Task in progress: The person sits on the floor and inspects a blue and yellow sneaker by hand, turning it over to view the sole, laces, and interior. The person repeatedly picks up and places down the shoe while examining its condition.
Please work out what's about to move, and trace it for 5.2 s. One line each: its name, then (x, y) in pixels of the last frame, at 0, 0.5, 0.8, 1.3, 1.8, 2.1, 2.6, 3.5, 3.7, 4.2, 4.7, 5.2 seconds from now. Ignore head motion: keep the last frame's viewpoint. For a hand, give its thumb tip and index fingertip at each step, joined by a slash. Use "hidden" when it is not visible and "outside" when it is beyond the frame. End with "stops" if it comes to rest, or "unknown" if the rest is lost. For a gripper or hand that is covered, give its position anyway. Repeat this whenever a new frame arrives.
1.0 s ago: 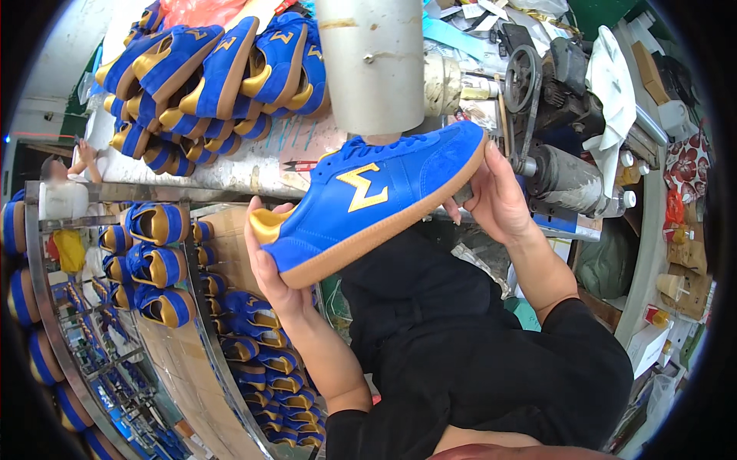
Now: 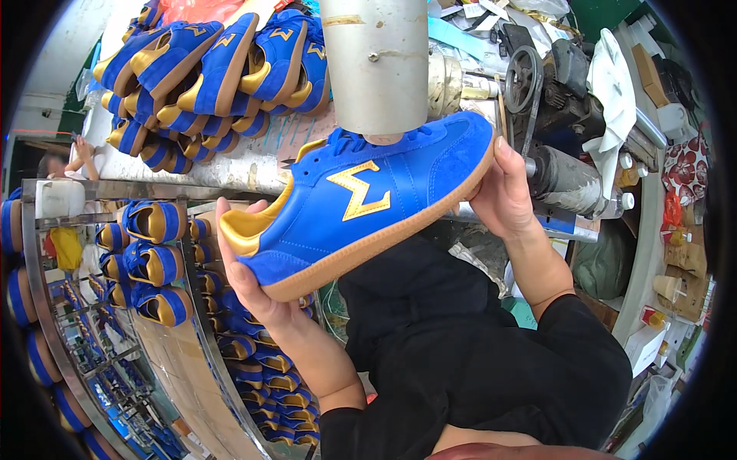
blue and yellow sneaker: (359, 205) (351, 202) (369, 200) (323, 246) (295, 245) (292, 238) (305, 237) (354, 266) (368, 273) (377, 274) (370, 265) (385, 242)
left hand: (225, 267)/(221, 204) (209, 250)/(216, 190) (259, 261)/(257, 216) (260, 339)/(225, 301) (199, 369)/(177, 305) (192, 350)/(171, 290) (234, 329)/(214, 281) (314, 367)/(271, 322) (340, 409)/(284, 342) (320, 361)/(294, 350) (302, 344)/(281, 332) (318, 335)/(283, 303)
right hand: (503, 135)/(447, 128) (504, 136)/(445, 130) (491, 168)/(441, 136) (447, 186)/(393, 169) (439, 171)/(381, 171) (441, 159)/(384, 164) (408, 196)/(361, 166) (437, 200)/(389, 168) (438, 179)/(386, 160) (443, 154)/(396, 153) (444, 151)/(411, 161) (486, 143)/(438, 130)

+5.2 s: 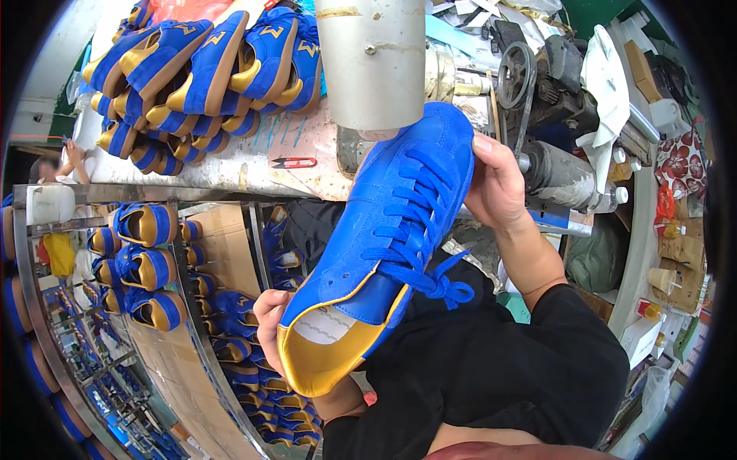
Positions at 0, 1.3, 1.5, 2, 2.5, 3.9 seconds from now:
blue and yellow sneaker: (380, 242) (366, 234) (369, 209) (369, 194) (385, 191) (377, 246)
left hand: (314, 338)/(278, 306) (312, 334)/(244, 265) (288, 315)/(233, 232) (225, 286)/(234, 201) (246, 272)/(251, 195) (341, 304)/(241, 250)
right hand: (480, 139)/(431, 127) (495, 154)/(436, 142) (506, 134)/(446, 118) (500, 131)/(443, 119) (518, 142)/(468, 124) (512, 157)/(457, 155)

